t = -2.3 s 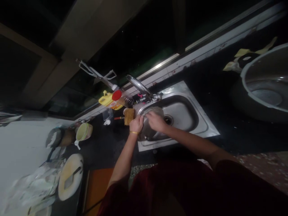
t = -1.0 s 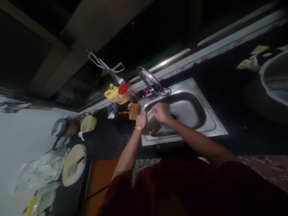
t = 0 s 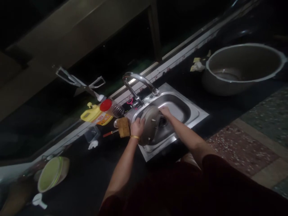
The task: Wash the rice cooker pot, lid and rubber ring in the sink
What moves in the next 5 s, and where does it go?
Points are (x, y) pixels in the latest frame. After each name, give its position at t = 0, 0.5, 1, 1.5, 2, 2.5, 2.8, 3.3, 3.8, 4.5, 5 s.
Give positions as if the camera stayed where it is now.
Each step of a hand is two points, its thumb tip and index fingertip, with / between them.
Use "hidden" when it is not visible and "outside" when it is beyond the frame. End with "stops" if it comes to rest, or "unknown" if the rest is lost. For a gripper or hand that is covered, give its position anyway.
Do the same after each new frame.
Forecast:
left hand: (143, 120)/(142, 124) (138, 120)/(136, 127) (142, 117)/(140, 123) (142, 117)/(139, 122) (142, 117)/(139, 122) (143, 117)/(140, 122) (143, 117)/(140, 122) (143, 117)/(140, 122) (144, 118)/(141, 122) (141, 117)/(139, 121) unknown
right hand: (160, 111)/(159, 112) (152, 111)/(149, 110) (156, 111)/(154, 110) (156, 111)/(154, 112) (159, 114)/(156, 117) (160, 118)/(158, 121) (157, 113)/(155, 115) (160, 121)/(157, 118) (161, 120)/(159, 120) (156, 114)/(155, 113) (158, 117)/(158, 116)

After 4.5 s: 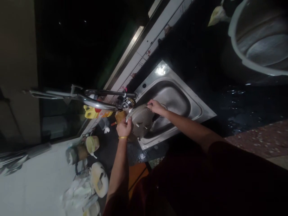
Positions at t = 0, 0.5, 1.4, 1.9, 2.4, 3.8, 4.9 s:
right hand: (150, 108)/(149, 107) (153, 110)/(152, 110) (148, 109)/(147, 110) (144, 109)/(144, 109) (144, 109)/(143, 110) (150, 104)/(147, 107) (140, 105)/(138, 106)

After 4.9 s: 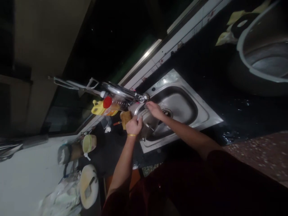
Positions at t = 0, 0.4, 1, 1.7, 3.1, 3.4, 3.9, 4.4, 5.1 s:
round metal cooker lid: (148, 121) (149, 120) (147, 124) (146, 125) (145, 122) (143, 124) (141, 125) (148, 118) (144, 123)
left hand: (140, 117)/(138, 120) (139, 117)/(137, 121) (141, 117)/(139, 119) (140, 127)/(141, 128) (141, 128)/(141, 126) (143, 130)/(145, 129) (142, 128)/(144, 128) (143, 129)/(145, 129) (132, 125)/(133, 129)
right hand: (149, 105)/(147, 105) (160, 106)/(157, 108) (141, 112)/(138, 112) (146, 110)/(143, 109) (134, 125)/(134, 123) (134, 131)/(134, 130) (135, 121)/(135, 120) (147, 96)/(148, 97) (146, 101)/(145, 104)

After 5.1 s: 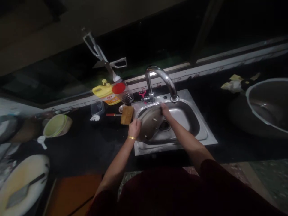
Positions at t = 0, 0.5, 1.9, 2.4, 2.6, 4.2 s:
round metal cooker lid: (150, 122) (149, 121) (141, 126) stops
left hand: (139, 120)/(138, 125) (134, 119)/(133, 124) (126, 121)/(128, 125) (126, 121)/(129, 125) (126, 121)/(129, 124) (131, 119)/(134, 117)

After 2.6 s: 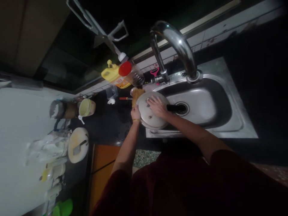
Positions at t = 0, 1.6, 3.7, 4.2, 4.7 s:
left hand: (136, 105)/(139, 108) (141, 103)/(144, 100) unknown
right hand: (151, 109)/(146, 103) (138, 113)/(143, 105) (157, 111)/(159, 105) (157, 109)/(161, 103) (153, 109)/(154, 103)

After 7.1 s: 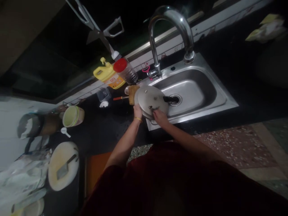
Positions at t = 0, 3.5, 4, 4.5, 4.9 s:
left hand: (137, 103)/(140, 106) (141, 101)/(145, 103) unknown
right hand: (154, 113)/(153, 114) (141, 99)/(142, 99) (165, 123)/(161, 119) (151, 117)/(150, 116) (158, 119)/(156, 118)

